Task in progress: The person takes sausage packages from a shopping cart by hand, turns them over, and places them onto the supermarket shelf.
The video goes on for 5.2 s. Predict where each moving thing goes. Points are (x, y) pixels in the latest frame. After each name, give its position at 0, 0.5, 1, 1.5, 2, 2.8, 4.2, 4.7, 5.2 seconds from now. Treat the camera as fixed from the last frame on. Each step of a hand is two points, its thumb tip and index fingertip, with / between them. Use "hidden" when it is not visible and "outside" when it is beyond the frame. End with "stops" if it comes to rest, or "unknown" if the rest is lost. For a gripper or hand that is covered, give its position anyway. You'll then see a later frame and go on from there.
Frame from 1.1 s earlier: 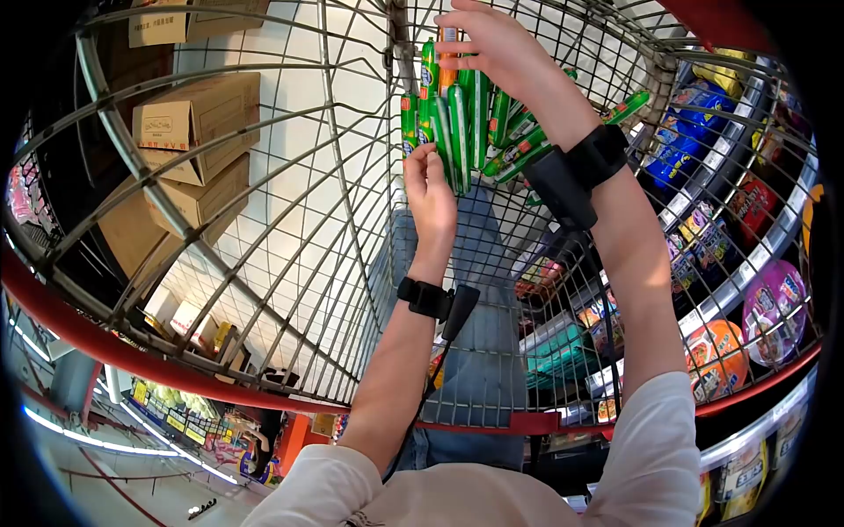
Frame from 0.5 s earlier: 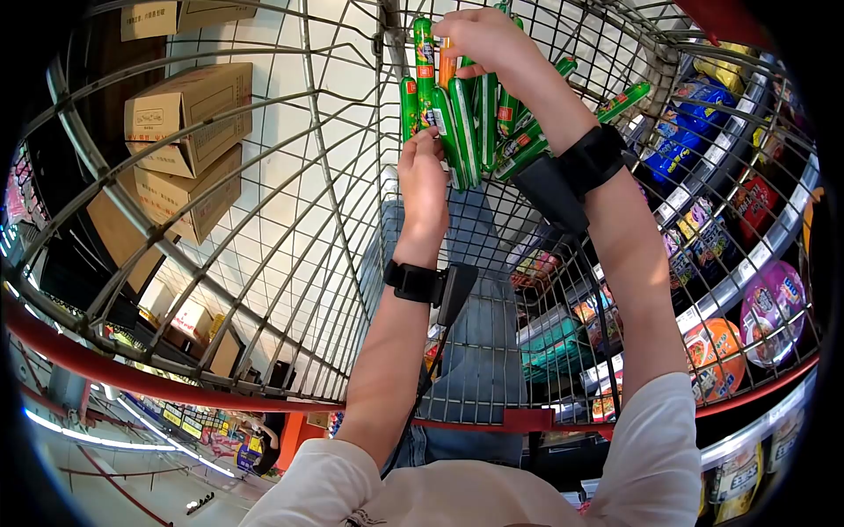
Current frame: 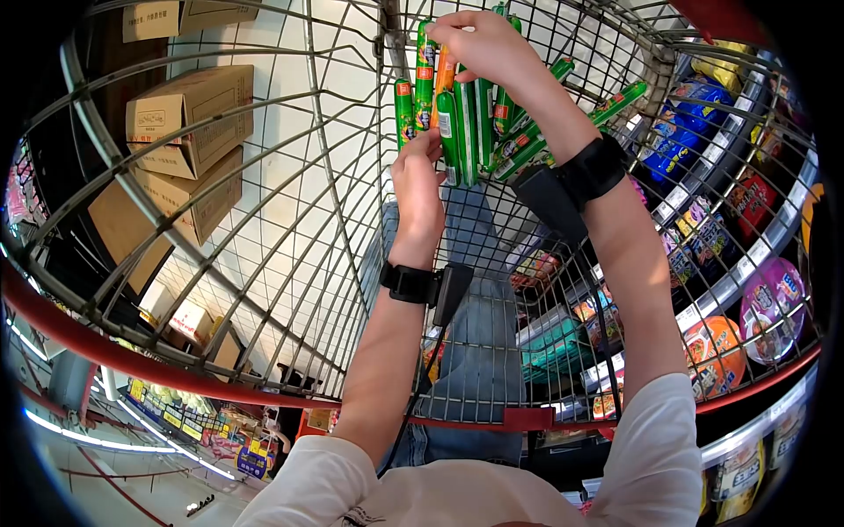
orange sausage stick: (442, 87) (450, 95) (541, 496) hidden hidden outside outside outside outside
left hand: (422, 131)/(438, 128) (418, 147)/(427, 157) outside/(569, 462) unknown
right hand: (432, 33)/(434, 41) (459, 47)/(461, 38) unknown

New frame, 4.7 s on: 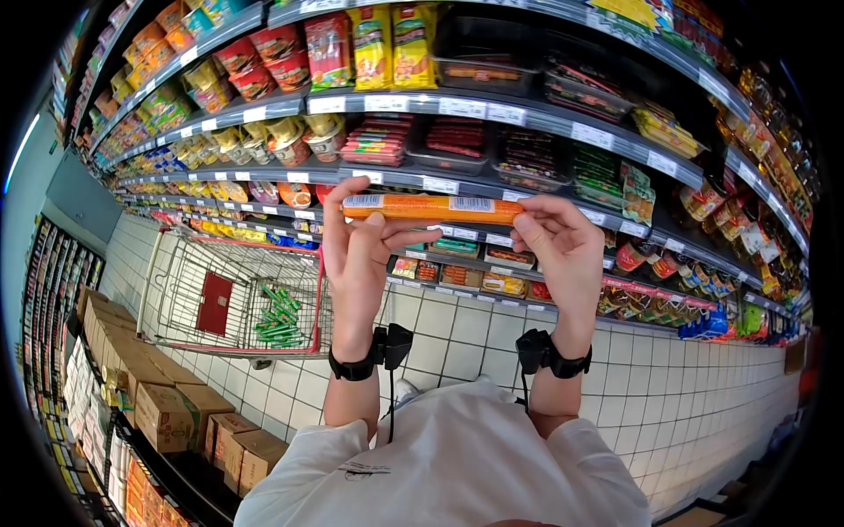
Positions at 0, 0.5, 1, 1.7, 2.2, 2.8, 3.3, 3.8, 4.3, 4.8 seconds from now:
orange sausage stick: (431, 208) (539, 165) (497, 74) (483, 54) (482, 60) (483, 64) (483, 64) hidden hidden hidden
left hand: (373, 210)/(369, 176) (510, 156)/(493, 135) (439, 62)/(433, 50) (427, 51)/(435, 36) (433, 54)/(440, 43) (451, 45)/(453, 44) (448, 90)/(448, 93) (333, 158)/(329, 156) (192, 302)/(194, 302) (241, 322)/(245, 324)
right hand: (518, 218)/(517, 199) (616, 176)/(615, 168) (549, 81)/(556, 74) (507, 52)/(521, 48) (511, 51)/(521, 47) (527, 51)/(529, 49) (495, 92)/(495, 87) (379, 144)/(377, 141) (232, 251)/(231, 248) (252, 282)/(254, 283)

